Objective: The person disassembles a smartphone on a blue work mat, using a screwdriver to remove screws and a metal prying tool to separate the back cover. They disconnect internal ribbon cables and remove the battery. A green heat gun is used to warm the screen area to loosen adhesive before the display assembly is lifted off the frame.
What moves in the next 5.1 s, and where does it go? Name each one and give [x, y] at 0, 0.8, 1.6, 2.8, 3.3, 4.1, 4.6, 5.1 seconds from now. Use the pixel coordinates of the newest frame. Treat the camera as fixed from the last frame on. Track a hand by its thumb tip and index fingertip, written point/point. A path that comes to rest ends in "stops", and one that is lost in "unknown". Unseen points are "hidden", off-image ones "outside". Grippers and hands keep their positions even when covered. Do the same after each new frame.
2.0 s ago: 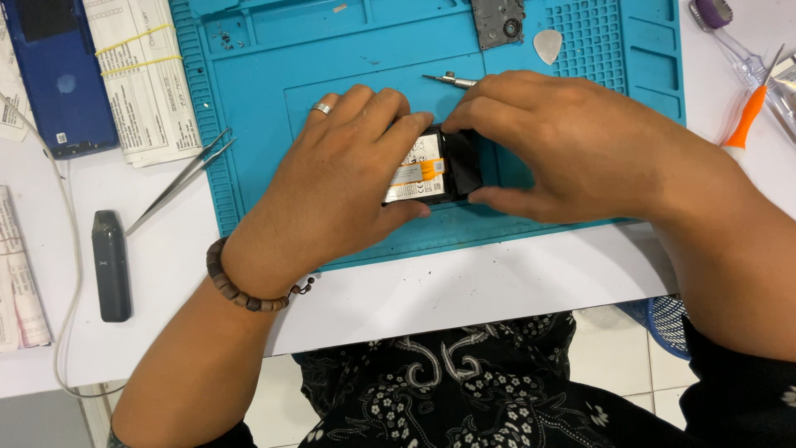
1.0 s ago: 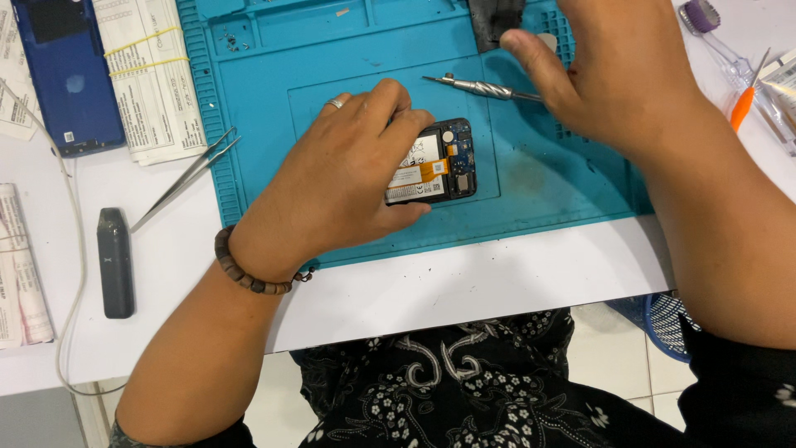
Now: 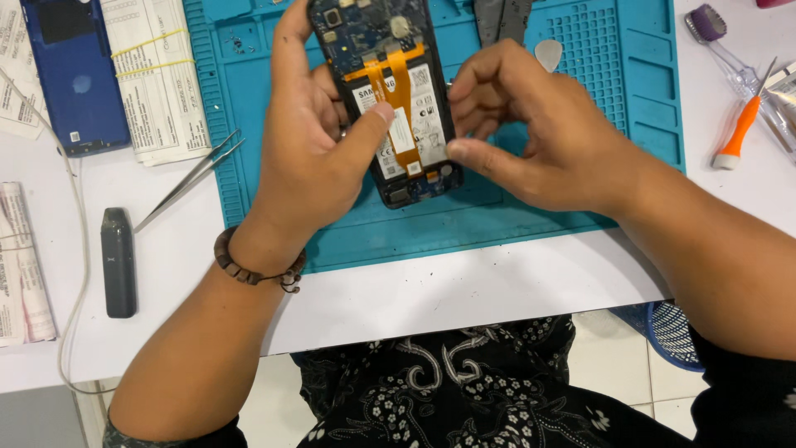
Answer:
opened smartphone: [388, 93] [435, 127] [440, 133] [443, 135] [448, 135] [450, 139] [447, 136] [404, 93]
Samsung phone battery: [400, 118] [438, 154] [445, 160] [450, 163] [451, 165] [454, 169] [448, 167] [418, 125]
left hand: [395, 109]/[330, 4] [436, 145]/[397, 33] [448, 154]/[407, 34] [456, 161]/[415, 34] [452, 161]/[419, 36] [455, 163]/[424, 40] [438, 146]/[409, 37] [387, 119]/[320, 21]
right hand: [453, 158]/[462, 96] [471, 110]/[483, 102] [469, 108]/[481, 96] [473, 108]/[483, 101] [461, 125]/[474, 107] [458, 124]/[469, 117] [481, 126]/[490, 102] [457, 145]/[454, 87]

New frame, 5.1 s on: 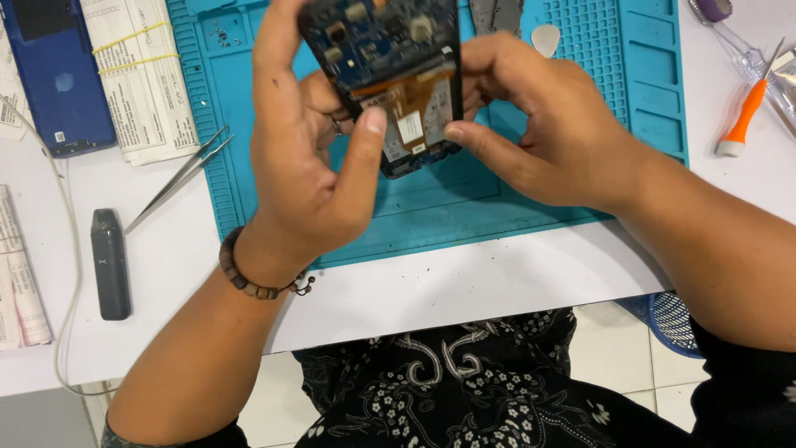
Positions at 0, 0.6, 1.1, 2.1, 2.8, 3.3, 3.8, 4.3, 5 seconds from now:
opened smartphone: [392, 85] [399, 77] [377, 66] [406, 74] [452, 168] [405, 62] [369, 81] [383, 98] [401, 106]
Samsung phone battery: [408, 118] [408, 112] [386, 87] [412, 104] [440, 185] [392, 61] [368, 72] [388, 94] [407, 106]
metal prying pick: [546, 40] [546, 40] [543, 39] hidden hidden hidden [443, 113] [461, 99] [467, 96]
left hand: [375, 113]/[299, 11] [448, 151]/[309, 6] [425, 128]/outside [445, 158]/[310, 8] [441, 177]/[452, 85] [315, 58]/[340, 14] [287, 52]/[409, 37] [308, 73]/[416, 34] [345, 99]/[424, 45]
right hand: [450, 138]/[444, 78] [448, 140]/[446, 96] [550, 52]/[565, 35] [555, 40]/[568, 41] [493, 84]/[497, 80] [512, 36]/[519, 30] [453, 124]/[459, 113] [465, 104]/[474, 87] [476, 104]/[483, 89]

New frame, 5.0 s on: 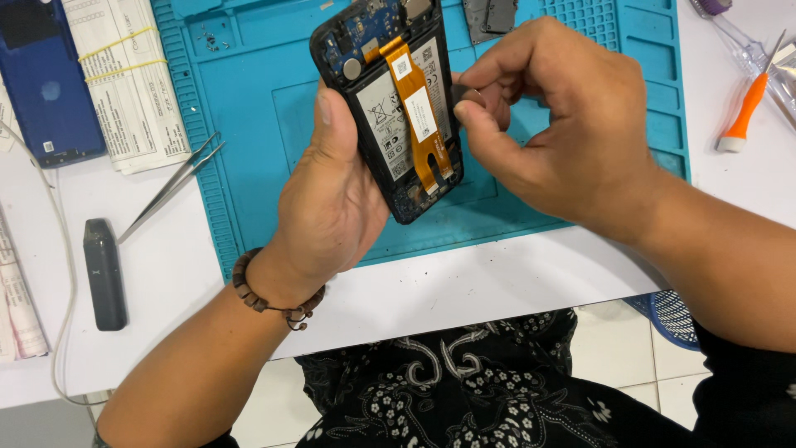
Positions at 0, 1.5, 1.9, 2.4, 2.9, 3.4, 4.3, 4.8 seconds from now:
opened smartphone: [392, 109] [379, 122] [367, 123] [371, 125] [384, 130] [387, 132] [401, 138] [403, 138]
Samsung phone battery: [398, 109] [382, 130] [372, 129] [373, 131] [384, 138] [385, 143] [399, 155] [411, 172]
metal prying pick: [459, 98] [440, 125] [438, 123] [441, 132] [446, 145] [445, 149] hidden hidden
left hand: [333, 105]/[414, 46] [321, 105]/[390, 49] [302, 98]/[371, 43] [298, 90]/[394, 55] [308, 87]/[412, 64] [313, 85]/[426, 78] [338, 86]/[434, 80] [354, 84]/[450, 87]
right hand: [470, 105]/[475, 91] [444, 139]/[464, 150] [442, 139]/[467, 151] [442, 154]/[456, 166] [451, 166]/[455, 153] [446, 171]/[463, 162] [459, 149]/[452, 156] [473, 181]/[449, 182]

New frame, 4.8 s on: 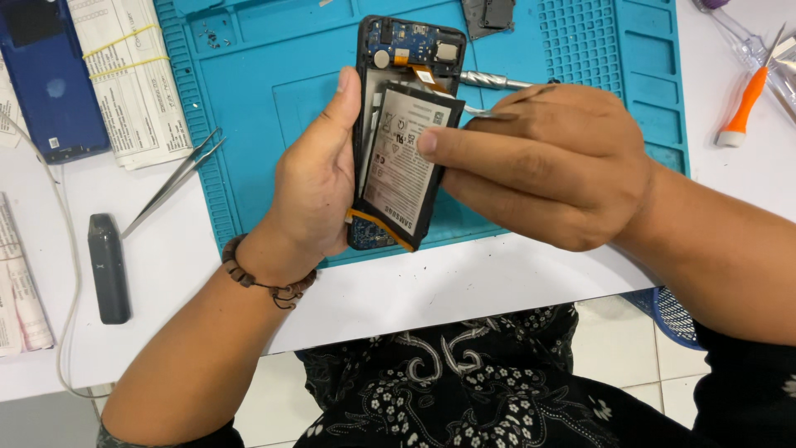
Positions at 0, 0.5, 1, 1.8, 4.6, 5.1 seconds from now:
opened smartphone: [400, 132] [396, 132] [356, 133] [363, 150] [324, 160] [324, 160]
Samsung phone battery: [408, 164] [449, 104] [532, 2] [472, 31] [275, 50] [260, 43]
left hand: [352, 78]/[447, 81] [354, 77]/[437, 97] [364, 120]/[375, 81] [346, 119]/[348, 98] [304, 105]/[221, 8] [279, 89]/outside
right hand: [468, 173]/[445, 174] [525, 98]/[539, 97] [615, 2]/[672, 14] outside/[555, 19] unknown

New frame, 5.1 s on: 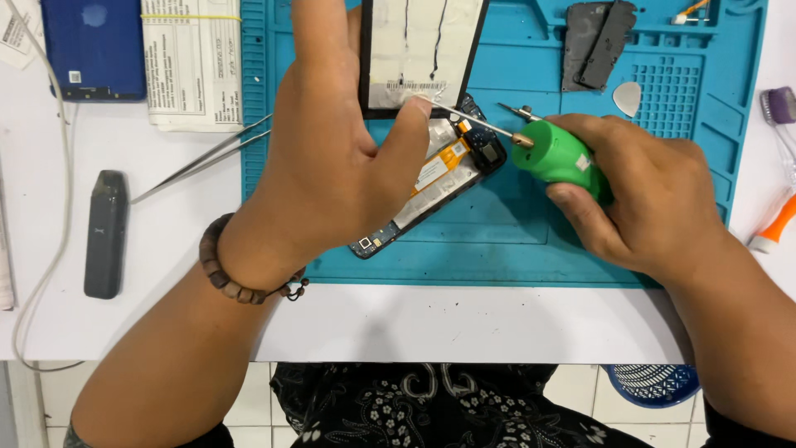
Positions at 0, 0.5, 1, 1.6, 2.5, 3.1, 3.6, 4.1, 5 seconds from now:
Samsung phone battery: [420, 47] [414, 61] [421, 67] [437, 72] [441, 77] [512, 194] [564, 109] [474, 82] [434, 75]
green rotary tool with metal tip: [560, 156] [577, 153] [585, 145] [598, 133] [602, 125] [657, 145] [691, 146] [642, 153] [583, 167]
left hand: [416, 99]/outside [408, 97]/outside [417, 104]/[396, 10] [444, 123]/[415, 15] [445, 127]/[419, 6] [512, 235]/[551, 88] [537, 193]/[513, 98] [454, 87]/[458, 61] [415, 55]/[411, 12]
right hand: [560, 191]/[561, 129] [567, 188]/[586, 134] [579, 176]/[596, 126] [591, 167]/[608, 115] [592, 162]/[616, 108] [568, 192]/[611, 148] [585, 173]/[628, 151] [584, 191]/[605, 152] [567, 207]/[571, 148]

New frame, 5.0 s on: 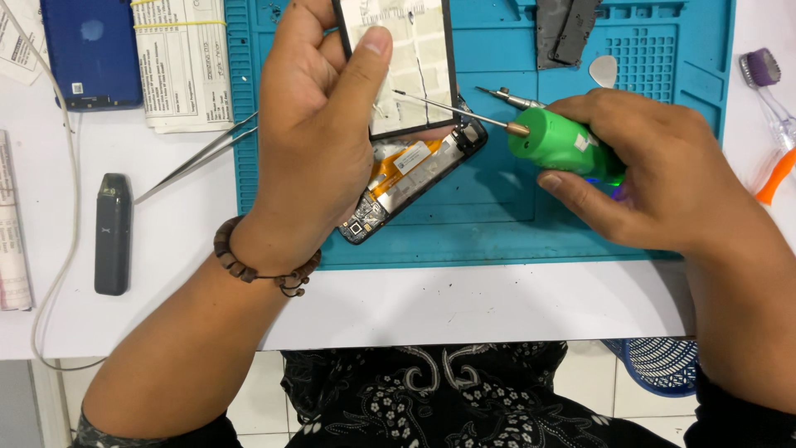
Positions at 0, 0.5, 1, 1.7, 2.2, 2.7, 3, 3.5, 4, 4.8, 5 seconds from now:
Samsung phone battery: [400, 60] [373, 42] [374, 44] [375, 43] [377, 46] [375, 45] [376, 46] [378, 47] [384, 51] [392, 55] [394, 57]
green rotary tool with metal tip: [560, 144] [554, 142] [555, 139] [553, 137] [550, 134] [547, 132] stops
left hand: [379, 40]/[375, 2] [341, 4]/outside [335, 2]/outside [326, 10]/outside [331, 12]/outside [329, 14]/outside [331, 15]/outside [336, 19]/outside [346, 20]/outside [358, 31]/[339, 7] [362, 31]/[348, 3]
right hand: [547, 184]/[548, 127] [547, 182]/[543, 125] [549, 178]/[550, 121] [547, 174]/[552, 121] [545, 173]/[553, 115] [541, 172]/[551, 112] stops

